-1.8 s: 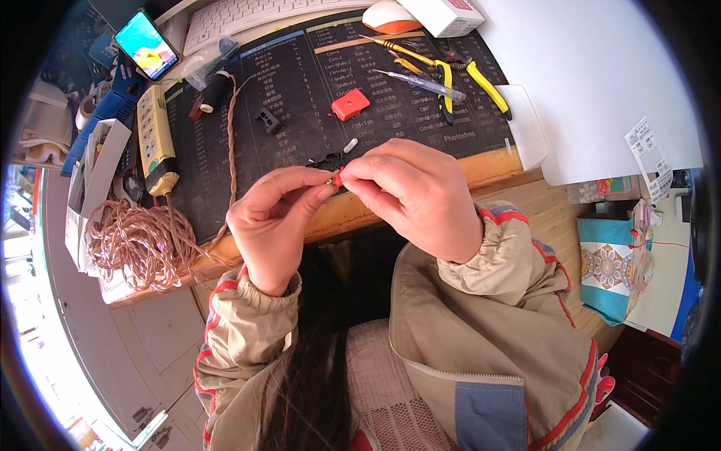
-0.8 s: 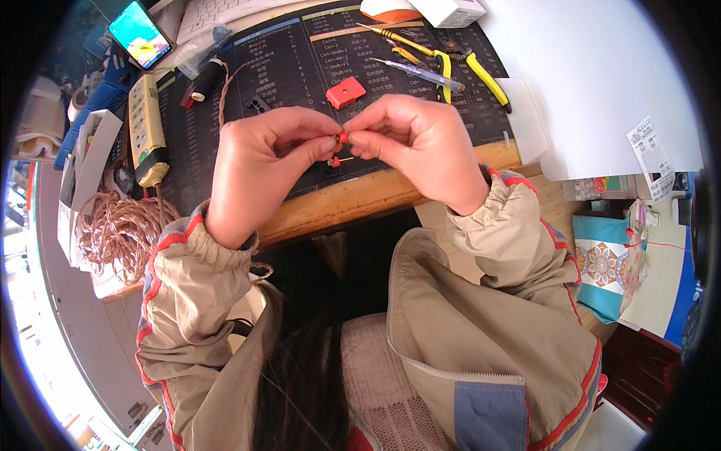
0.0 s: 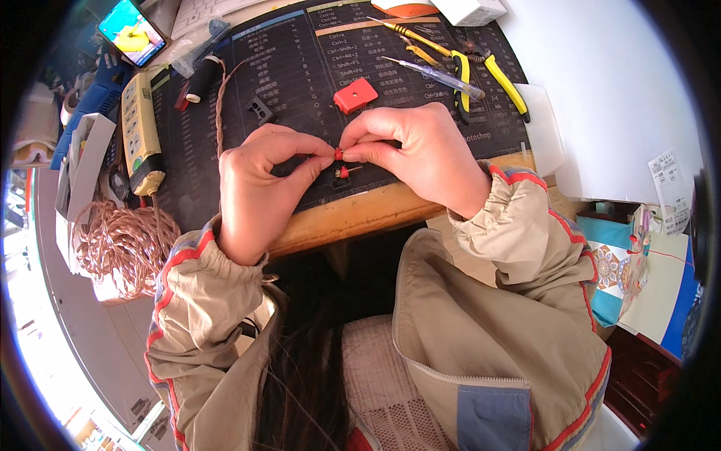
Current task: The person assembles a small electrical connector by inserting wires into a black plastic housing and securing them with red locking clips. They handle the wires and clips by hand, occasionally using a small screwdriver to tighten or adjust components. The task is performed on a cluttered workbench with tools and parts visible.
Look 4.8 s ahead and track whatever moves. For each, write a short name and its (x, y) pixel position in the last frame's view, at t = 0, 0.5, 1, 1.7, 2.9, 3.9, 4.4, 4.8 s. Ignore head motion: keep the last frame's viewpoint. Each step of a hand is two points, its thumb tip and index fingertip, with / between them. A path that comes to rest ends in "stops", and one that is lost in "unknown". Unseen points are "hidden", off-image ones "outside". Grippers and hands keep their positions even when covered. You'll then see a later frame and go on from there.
brass plug prong with red base: (339, 154) (339, 160) (336, 163) (340, 166) (344, 171) (333, 173) stops
small brass screw terminal: hidden hidden hidden (331, 166) hidden (319, 175) (317, 174) (307, 135)
left hand: (319, 164)/(325, 151) (322, 168)/(329, 157) (317, 172)/(322, 159) (317, 172)/(319, 159) (295, 201)/(295, 194) (305, 183)/(306, 169) (307, 180)/(306, 171) (298, 174)/(293, 160)
right hand: (348, 155)/(350, 145) (351, 159)/(351, 148) (351, 165)/(350, 154) (355, 169)/(356, 157) (363, 174)/(357, 164) (354, 181)/(353, 169) stops

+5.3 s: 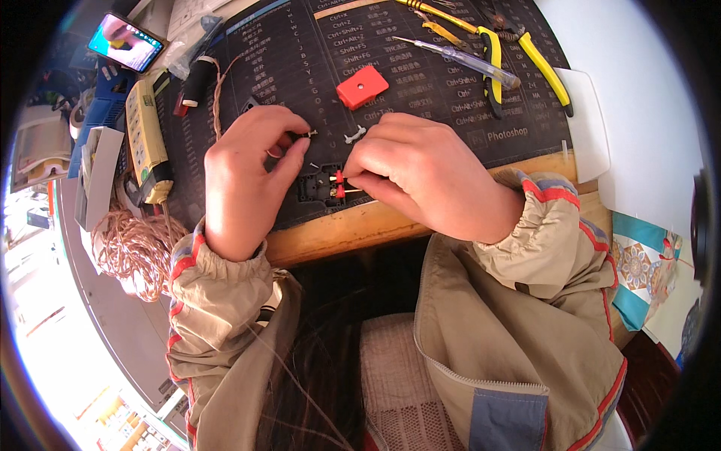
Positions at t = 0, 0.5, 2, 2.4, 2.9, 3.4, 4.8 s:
small brass screw terminal: (312, 133) (293, 158) (325, 179) (321, 179) (326, 181) (321, 175) hidden
left hand: (295, 145)/(300, 128) (285, 167)/(277, 159) (307, 189)/(311, 173) (306, 187)/(308, 173) (307, 188)/(316, 174) (305, 185)/(304, 172) (307, 178)/(313, 166)

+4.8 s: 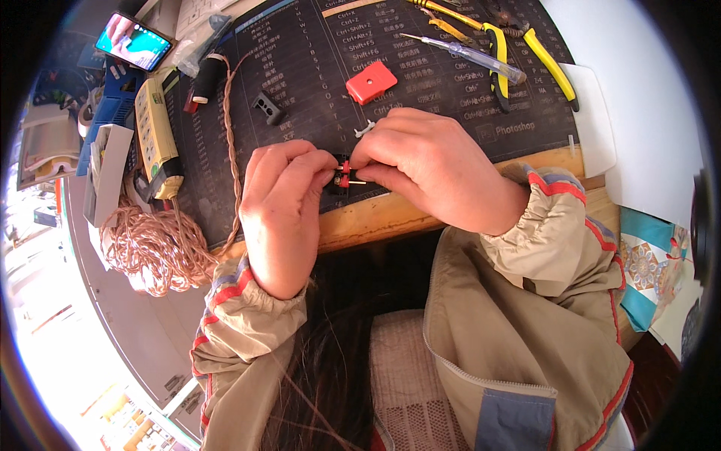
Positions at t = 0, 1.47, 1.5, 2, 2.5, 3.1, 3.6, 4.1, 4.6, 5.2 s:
small brass screw terminal: hidden (332, 166) (331, 167) (317, 202) hidden hidden (327, 273) (322, 274) (328, 280) (320, 284)
left hand: (318, 173)/(324, 161) (322, 176)/(319, 157) (323, 177)/(319, 158) (303, 209)/(306, 188) (227, 239)/(229, 228) (315, 255)/(320, 238) (309, 278)/(306, 261) (312, 274)/(313, 261) (312, 284)/(307, 269) (313, 287)/(306, 274)
right hand: (368, 176)/(365, 162) (370, 169)/(357, 149) (366, 171)/(351, 151) (334, 208)/(323, 194) (478, 209)/(489, 196) (375, 222)/(374, 211) (339, 279)/(334, 269) (332, 279)/(314, 273) (336, 284)/(323, 278) (331, 288)/(325, 290)

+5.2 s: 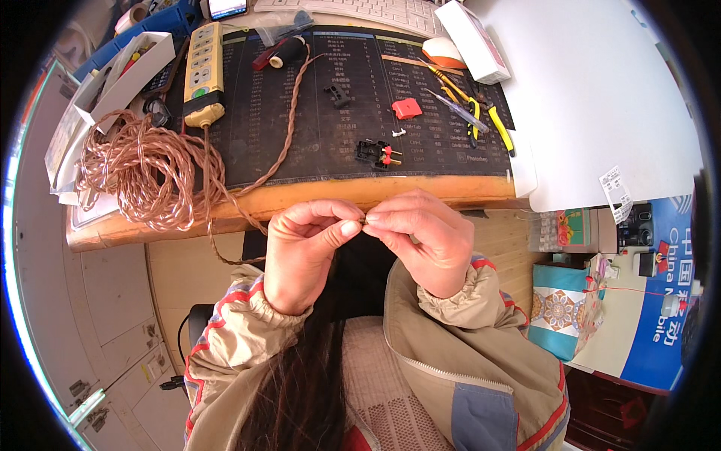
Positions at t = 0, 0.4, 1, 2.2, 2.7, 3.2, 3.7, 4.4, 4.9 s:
small brass screw terminal: (364, 221) (367, 228) (363, 233) (364, 238) (363, 241) (364, 241) (364, 235) stops
left hand: (351, 228)/(350, 213) (350, 235)/(349, 220) (351, 238)/(351, 225) (353, 244)/(350, 234) (354, 245)/(352, 237) (352, 247)/(350, 233) (350, 242)/(349, 227) stops
right hand: (369, 229)/(377, 219) (369, 234)/(378, 224) (373, 242)/(371, 230) (366, 244)/(370, 235) (371, 242)/(370, 233) (366, 247)/(369, 230) (368, 246)/(372, 228) (366, 250)/(368, 230) (366, 246)/(371, 222)

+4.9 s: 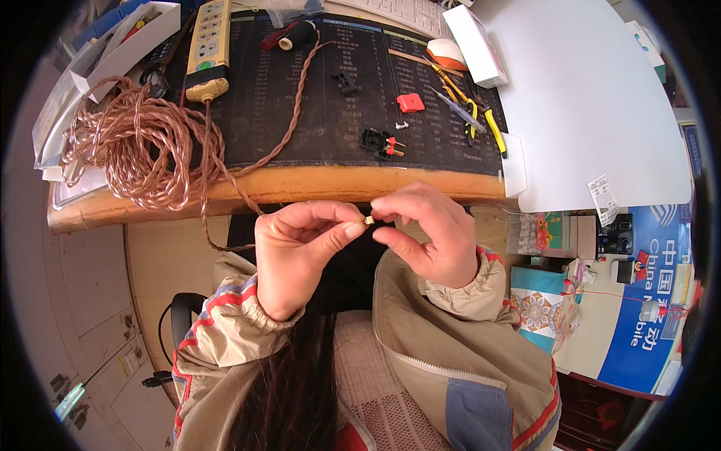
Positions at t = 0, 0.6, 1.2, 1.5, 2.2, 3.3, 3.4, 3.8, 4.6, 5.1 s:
small brass screw terminal: (368, 220) (370, 218) (376, 210) (383, 193) (378, 143) (373, 147) (372, 147) (371, 151) (376, 151) (386, 152)
left hand: (355, 227)/(355, 213) (356, 223)/(356, 211) (373, 221)/(368, 202) (375, 202)/(378, 187) (364, 146)/(374, 136) (360, 148)/(366, 137) (359, 150)/(366, 139) (355, 152)/(366, 140) (362, 153)/(372, 140) (372, 155)/(384, 143)
right hand: (371, 233)/(380, 209) (371, 231)/(379, 208) (383, 208)/(375, 201) (390, 191)/(380, 189) (392, 166)/(398, 149) (392, 161)/(400, 152) (392, 160)/(398, 152) (389, 162)/(395, 153) (391, 161)/(402, 152) (401, 164)/(411, 151)

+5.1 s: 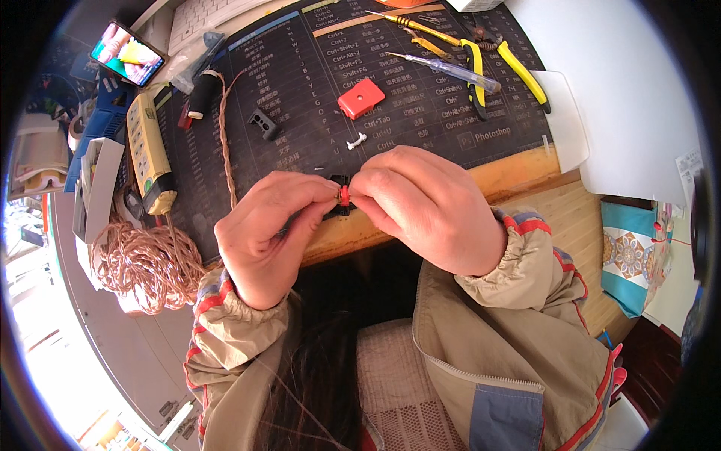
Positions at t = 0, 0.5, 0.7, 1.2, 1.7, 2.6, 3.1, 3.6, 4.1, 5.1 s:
brass plug prong with red base: (345, 195) (347, 205) (351, 209) (350, 216) (348, 235) (348, 185) stops
small brass screw terminal: (338, 196) (339, 198) (342, 205) (341, 214) (341, 234) hidden hidden hidden hidden (338, 189)
left hand: (324, 205)/(326, 191) (326, 209)/(323, 197) (331, 216)/(328, 204) (339, 231)/(329, 213) (341, 236)/(332, 210) (333, 189)/(339, 178) (329, 191)/(333, 179) (326, 194)/(329, 181) stops
right hand: (363, 204)/(365, 188) (357, 220)/(360, 198) (365, 210)/(359, 193) (362, 220)/(362, 201) (363, 235)/(354, 221) (370, 181)/(365, 169) (359, 183)/(356, 173) (360, 183)/(357, 177) stops

